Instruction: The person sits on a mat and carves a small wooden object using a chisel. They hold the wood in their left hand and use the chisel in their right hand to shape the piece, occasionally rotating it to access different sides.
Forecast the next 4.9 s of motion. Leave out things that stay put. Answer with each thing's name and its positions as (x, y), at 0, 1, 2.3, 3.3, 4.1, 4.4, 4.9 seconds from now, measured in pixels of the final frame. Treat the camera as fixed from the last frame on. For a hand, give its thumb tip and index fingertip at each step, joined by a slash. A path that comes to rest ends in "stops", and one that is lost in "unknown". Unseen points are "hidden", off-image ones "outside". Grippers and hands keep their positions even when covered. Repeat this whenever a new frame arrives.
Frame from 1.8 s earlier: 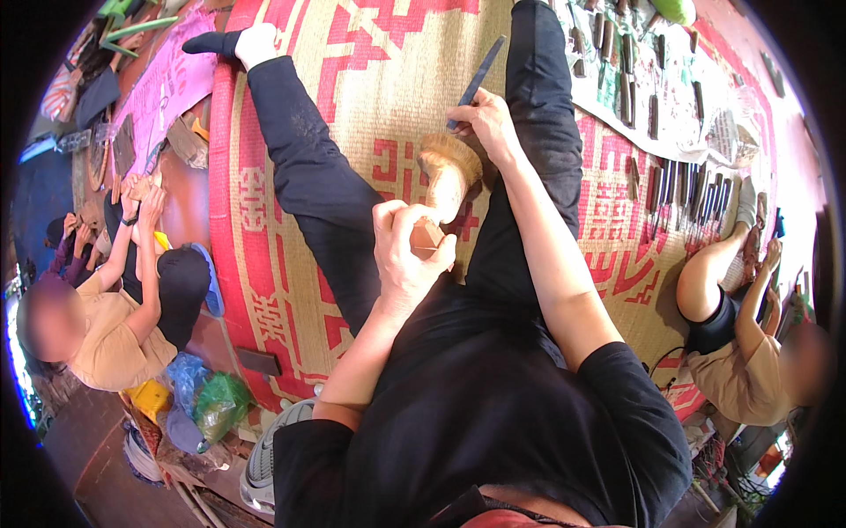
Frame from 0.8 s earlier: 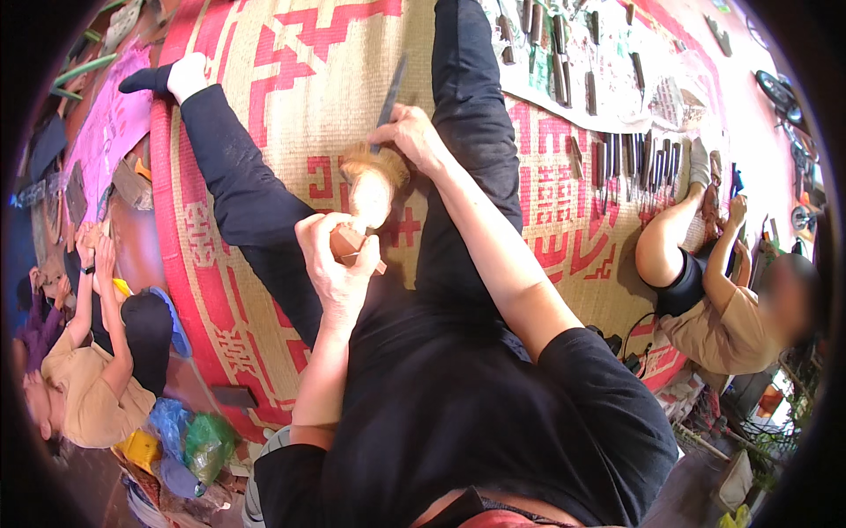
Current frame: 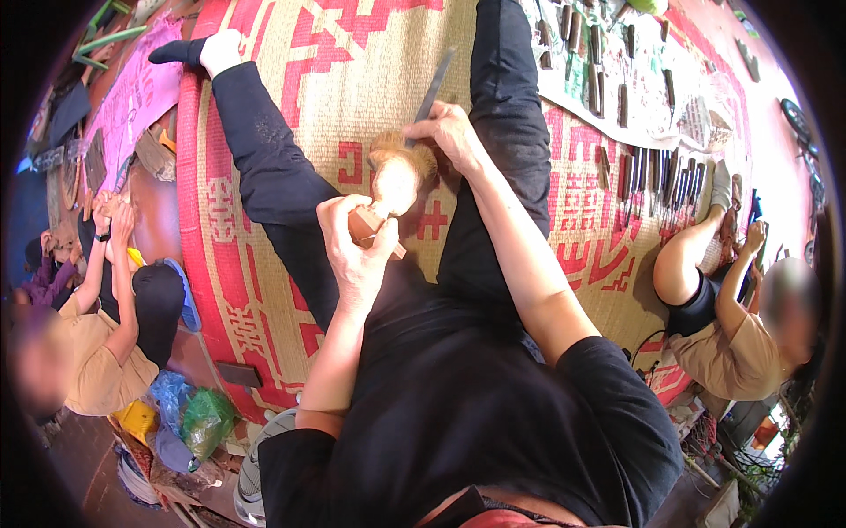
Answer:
flat steel chisel: (431, 96) (447, 89) (436, 86) (443, 84) (446, 91) (433, 102) (434, 96)
left hand: (390, 223)/(365, 204) (375, 213)/(352, 199) (364, 206)/(344, 199) (367, 205)/(341, 194) (366, 209)/(339, 200) (367, 208)/(346, 201) (369, 220)/(349, 211)

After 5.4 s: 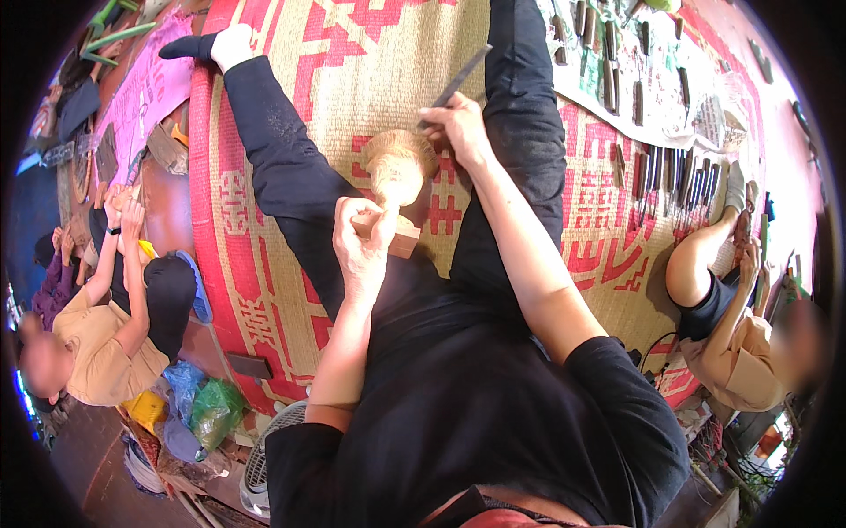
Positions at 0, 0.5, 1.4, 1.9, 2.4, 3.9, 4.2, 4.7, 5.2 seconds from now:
left hand: (390, 211)/(373, 215) (392, 212)/(375, 216) (390, 208)/(375, 213) (390, 209)/(375, 214) (372, 205)/(367, 207) (349, 199)/(350, 201) (350, 198)/(351, 200) (355, 200)/(356, 202) (358, 200)/(359, 202)

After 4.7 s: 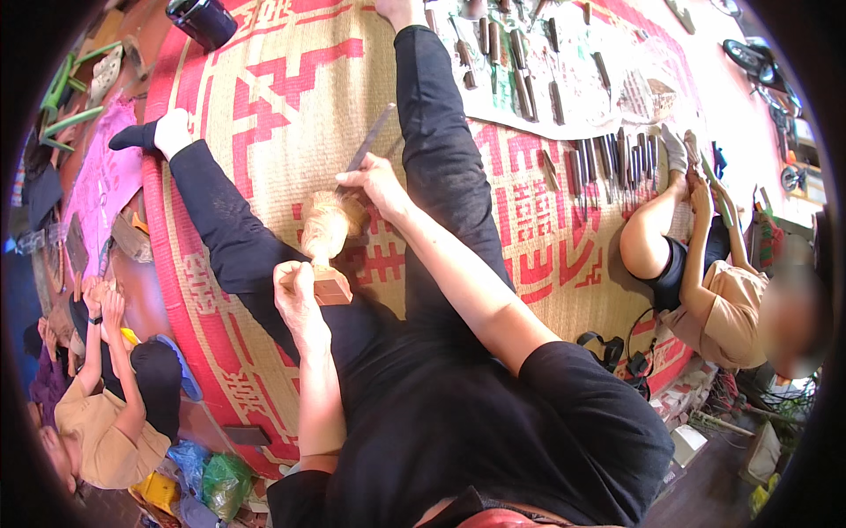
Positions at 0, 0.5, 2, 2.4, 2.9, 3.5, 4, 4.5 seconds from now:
carved wooden figurine: (325, 239) (326, 239) (335, 238) (335, 238) (335, 239) (336, 238) (339, 241) (344, 241)
flat steel chisel: (366, 147) (373, 140) (375, 135) (370, 138) (367, 137) (373, 130) (355, 146) (374, 132)
left hand: (301, 267)/(303, 268) (304, 266)/(306, 268) (327, 265)/(317, 268) (327, 263)/(318, 269) (329, 262)/(316, 270) (332, 262)/(315, 268) (342, 267)/(323, 270) (355, 270)/(334, 269)

